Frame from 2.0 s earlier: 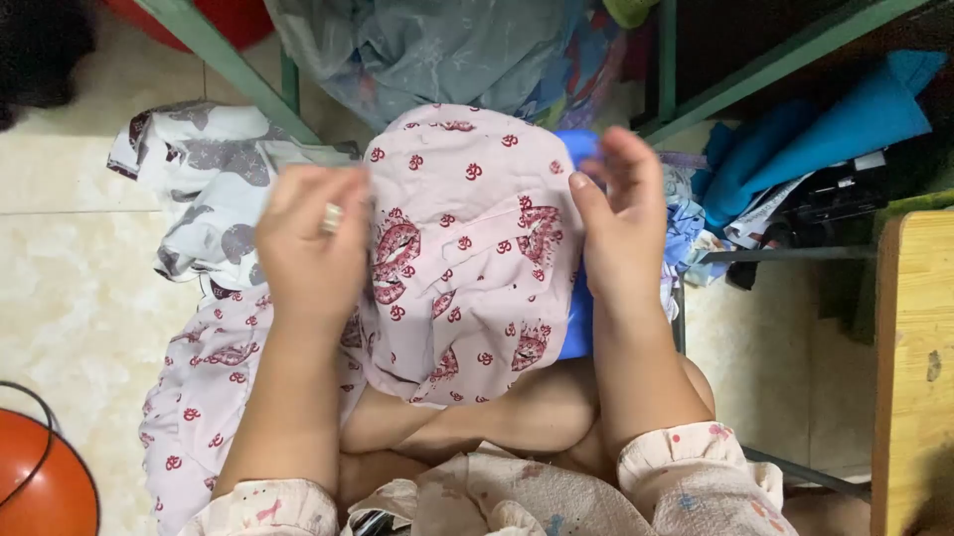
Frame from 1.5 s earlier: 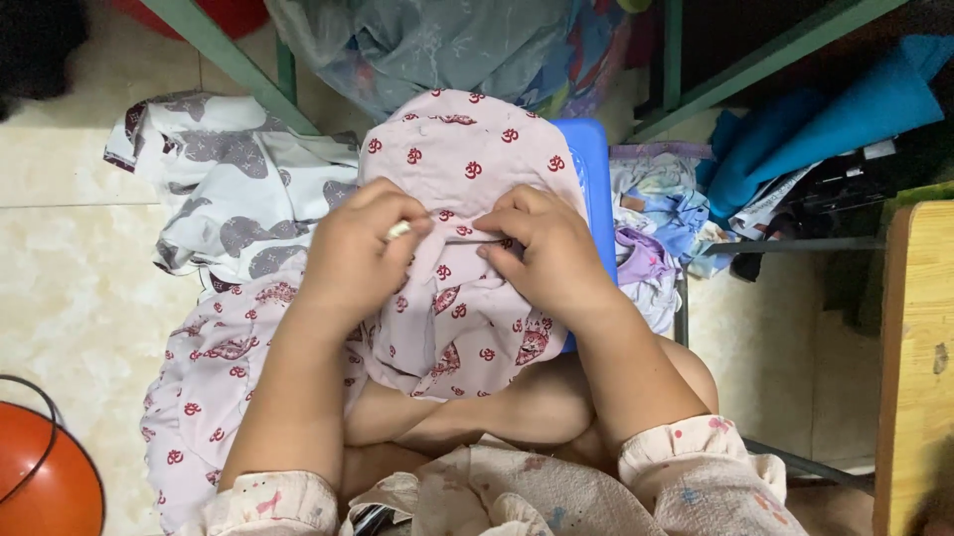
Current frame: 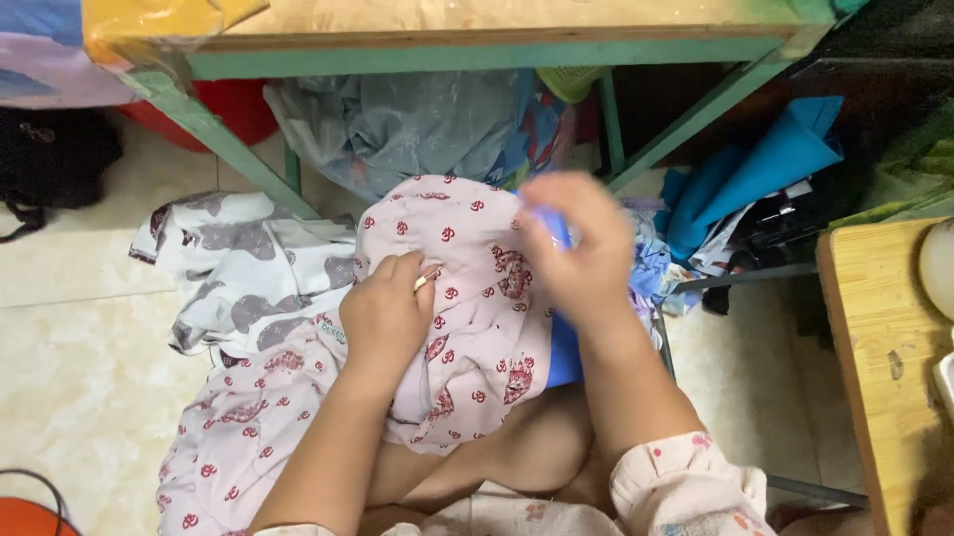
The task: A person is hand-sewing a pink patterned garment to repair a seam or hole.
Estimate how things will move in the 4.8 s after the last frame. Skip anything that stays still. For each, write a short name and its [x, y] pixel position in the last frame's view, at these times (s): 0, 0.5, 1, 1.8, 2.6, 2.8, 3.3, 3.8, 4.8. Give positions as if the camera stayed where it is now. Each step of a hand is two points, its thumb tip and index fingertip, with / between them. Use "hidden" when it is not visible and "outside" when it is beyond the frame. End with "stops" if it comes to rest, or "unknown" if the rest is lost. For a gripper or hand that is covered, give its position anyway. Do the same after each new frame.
pink patterned garment: [452, 316] [443, 317] [458, 307] [438, 300] [462, 310] [464, 309] [446, 317] stops
white-handled seam ripper: [423, 280] [346, 260] [349, 255] [250, 265] [342, 276] [346, 267] [376, 256] [389, 257] [364, 264]
left hand: [432, 271]/[420, 257] [385, 251]/[341, 230] [376, 239]/[358, 231] [272, 236]/[278, 235] [360, 275]/[369, 258] [376, 261]/[369, 235] [396, 245]/[396, 243] [410, 259]/[403, 251] [400, 257]/[380, 244]
right hand: [521, 211]/[521, 202] [406, 337]/[391, 272] [539, 263]/[570, 215] [578, 248]/[546, 182] [582, 270]/[578, 247] [580, 248]/[597, 192] [465, 309]/[463, 297] [474, 285]/[461, 260] [473, 233]/[466, 231]

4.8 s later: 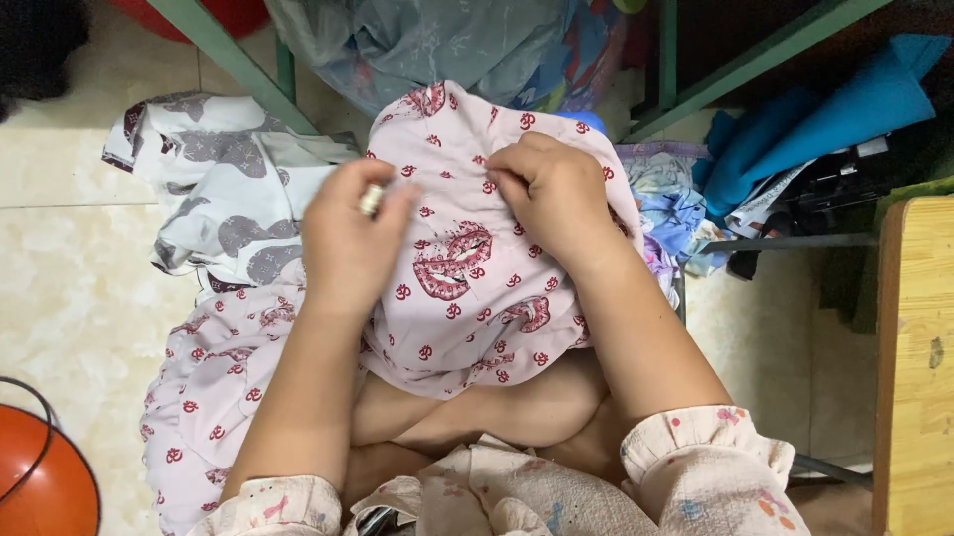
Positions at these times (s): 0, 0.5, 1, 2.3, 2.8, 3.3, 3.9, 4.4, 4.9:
pink patterned garment: [462, 261] [467, 256] [463, 261] [463, 254] [462, 259] [483, 257] [483, 258] [482, 264] [477, 266]
white-handled seam ripper: [371, 198] [405, 207] [367, 205] [349, 229] [262, 181] [397, 212] [430, 223] stops
needle with white thread: hidden [577, 129] [493, 173] [493, 171] [561, 139] hidden hidden hidden hidden
left hand: [413, 194]/[390, 176] [420, 201]/[416, 200] [403, 205]/[407, 212] [370, 228]/[379, 227] [294, 163]/[296, 161] [430, 199]/[421, 180] [446, 241]/[445, 203] [454, 247]/[437, 182] [447, 245]/[425, 178]
right hand: [498, 171]/[490, 169] [587, 121]/[577, 116] [497, 175]/[496, 170] [498, 167]/[498, 169] [576, 128]/[572, 132] [601, 119]/[598, 101] [581, 124]/[578, 122] [483, 163]/[470, 144] [445, 130]/[437, 82]

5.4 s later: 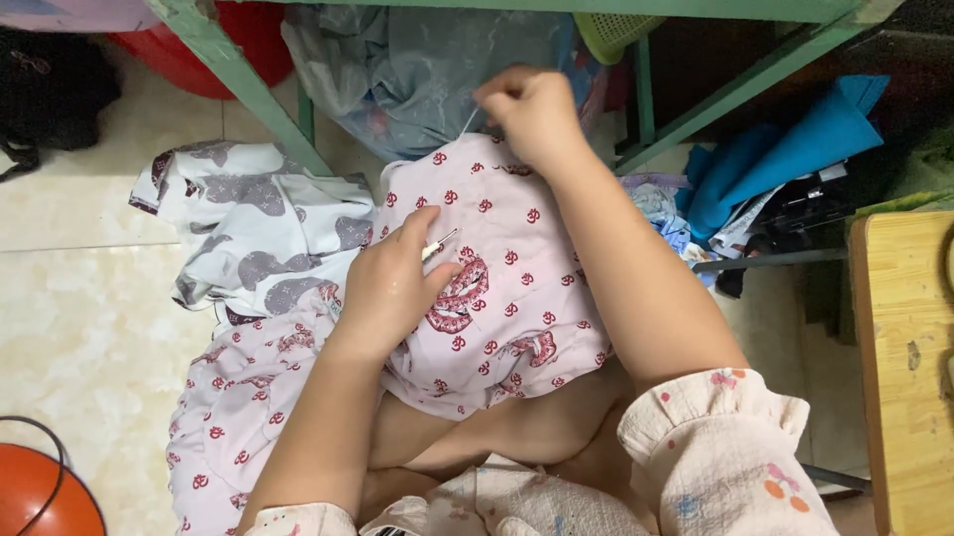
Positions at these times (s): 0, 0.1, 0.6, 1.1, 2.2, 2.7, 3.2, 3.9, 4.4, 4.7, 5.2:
pink patterned garment: [477, 286] [476, 286] [479, 289] [486, 292] [502, 292] stops
white-handled seam ripper: [434, 249] [433, 249] [433, 251] [436, 250] [402, 318] [421, 302] [387, 299] [277, 315] [382, 322] [332, 296] [351, 334]
needle with white thread: [473, 119] [510, 123] [658, 140] [712, 269] [471, 325] [468, 272] [450, 274] [430, 268] [415, 263] [406, 260] [437, 327]
left hand: [451, 274]/[431, 210] [451, 274]/[431, 211] [455, 272]/[433, 210] [458, 272]/[430, 198] [464, 322]/[462, 322] [494, 344]/[481, 245] [446, 274]/[445, 267] [363, 301]/[352, 299] [453, 331]/[453, 320] [402, 289]/[398, 277] [426, 339]/[422, 327]
right hand: [485, 101]/[481, 100] [518, 81]/[515, 82] [688, 134]/[689, 140] [724, 272]/[723, 281] [484, 330]/[491, 324] [449, 311]/[447, 305] [476, 264]/[472, 272] [471, 274]/[463, 172] [483, 314]/[474, 253] [491, 338]/[482, 332] [469, 354]/[459, 352]

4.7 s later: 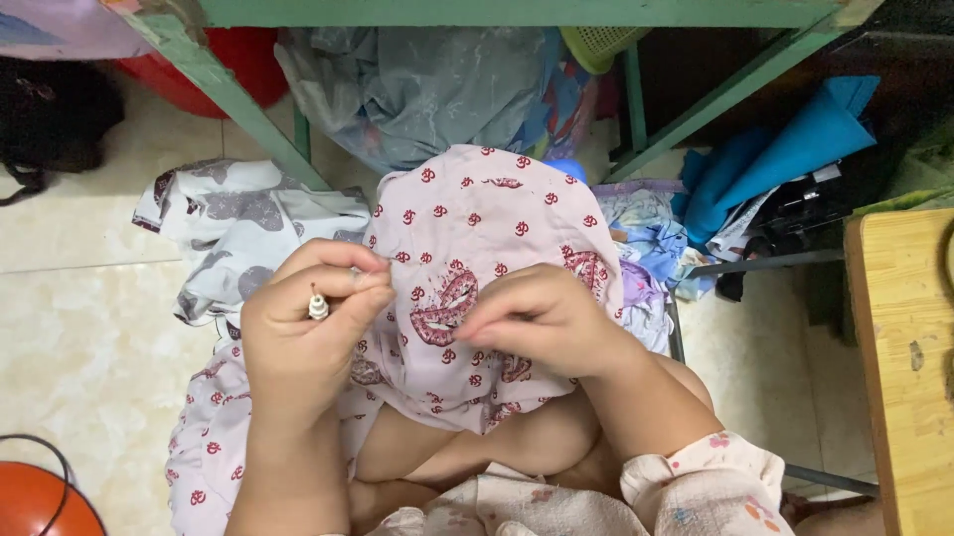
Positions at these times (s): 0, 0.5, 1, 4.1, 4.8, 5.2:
white-handled seam ripper: [317, 305] [336, 342] [392, 308] [369, 301] [355, 232] [343, 241]
needle with white thread: [391, 268] [423, 333] [467, 323] hidden hidden hidden
left hand: [388, 297]/[382, 285] [411, 345]/[407, 333] [454, 313]/[443, 331] [411, 287]/[431, 264] [381, 226]/[379, 239] [386, 231]/[383, 229]
right hand: [477, 343]/[468, 337] [456, 358]/[446, 357] [462, 357]/[449, 347] outside [542, 211]/[574, 179] [610, 198]/[624, 187]

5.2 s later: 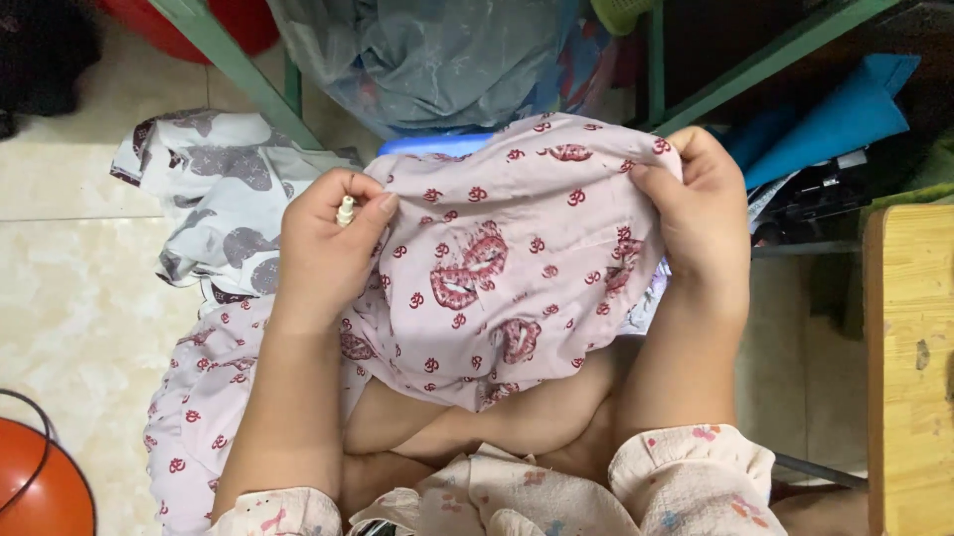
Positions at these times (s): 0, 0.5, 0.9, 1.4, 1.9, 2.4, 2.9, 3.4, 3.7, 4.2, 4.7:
pink patterned garment: [484, 268] [481, 274] [480, 273] [481, 274] [476, 278] [481, 267] [482, 265] [464, 239] [468, 243] [465, 255] [469, 251]
white-handled seam ripper: [346, 210] [413, 221] [412, 220] [390, 214] [376, 210] [423, 238] [389, 248] [307, 153] [351, 180] [443, 250] [432, 278]
left hand: [392, 201]/[388, 199] [438, 222]/[425, 194] [435, 220]/[424, 199] [415, 211]/[414, 203] [402, 200]/[409, 179] [438, 234]/[455, 226] [409, 263]/[382, 279] [331, 136]/[325, 173] [381, 170]/[365, 186] [465, 253]/[461, 257] [473, 265]/[477, 261]
right hand: [635, 175]/[651, 164] [493, 195]/[491, 167] [513, 174]/[505, 180] [671, 123]/[666, 130] [538, 258]/[527, 247] [543, 227]/[546, 232] [611, 257]/[635, 263] [598, 171]/[607, 177] [587, 258]/[612, 252] [525, 232]/[525, 210] [521, 239]/[528, 232]

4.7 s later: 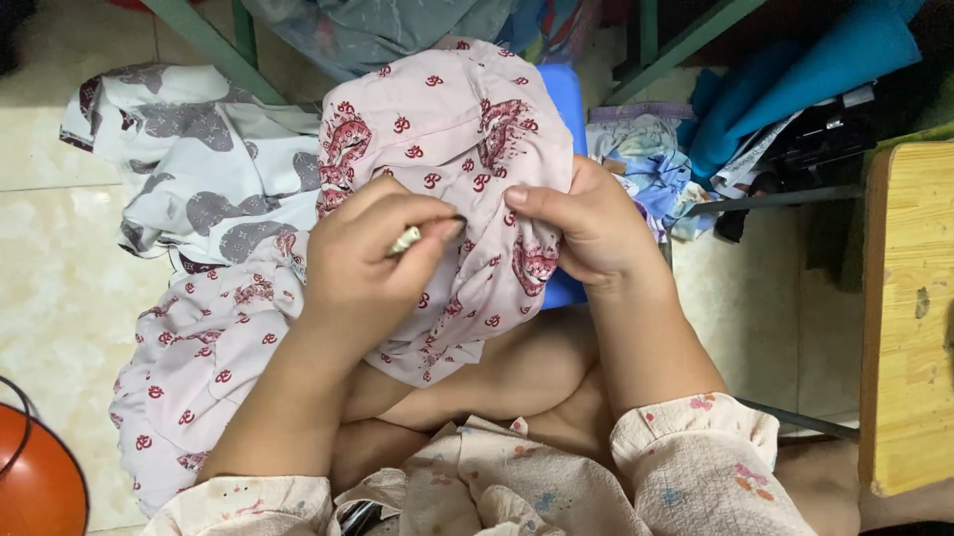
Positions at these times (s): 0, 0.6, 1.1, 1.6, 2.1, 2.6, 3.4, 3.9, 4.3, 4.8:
pink patterned garment: [447, 208] [440, 210] [447, 217] [448, 205] [447, 216] [437, 213] [434, 207] [423, 208] [428, 210] [420, 207]
white-handled seam ripper: [407, 240] [416, 246] [372, 224] [440, 256] [388, 210] [294, 169] [405, 242] [407, 234] [400, 218] [377, 211]
left hand: [452, 224]/[455, 220] [447, 227]/[460, 233] [416, 199]/[422, 199] [465, 244]/[467, 208] [411, 224]/[389, 188] [307, 171]/[302, 172] [434, 237]/[429, 216] [449, 241]/[454, 243] [441, 221]/[447, 214] [424, 211]/[424, 217]
right hand: [504, 193]/[511, 185] [516, 222]/[502, 190] [582, 167]/[536, 170] [577, 207]/[512, 173] [577, 182]/[545, 136] [565, 219]/[533, 126] [549, 188]/[544, 77] [532, 186]/[523, 171] [507, 218]/[492, 201] [490, 251]/[475, 241]

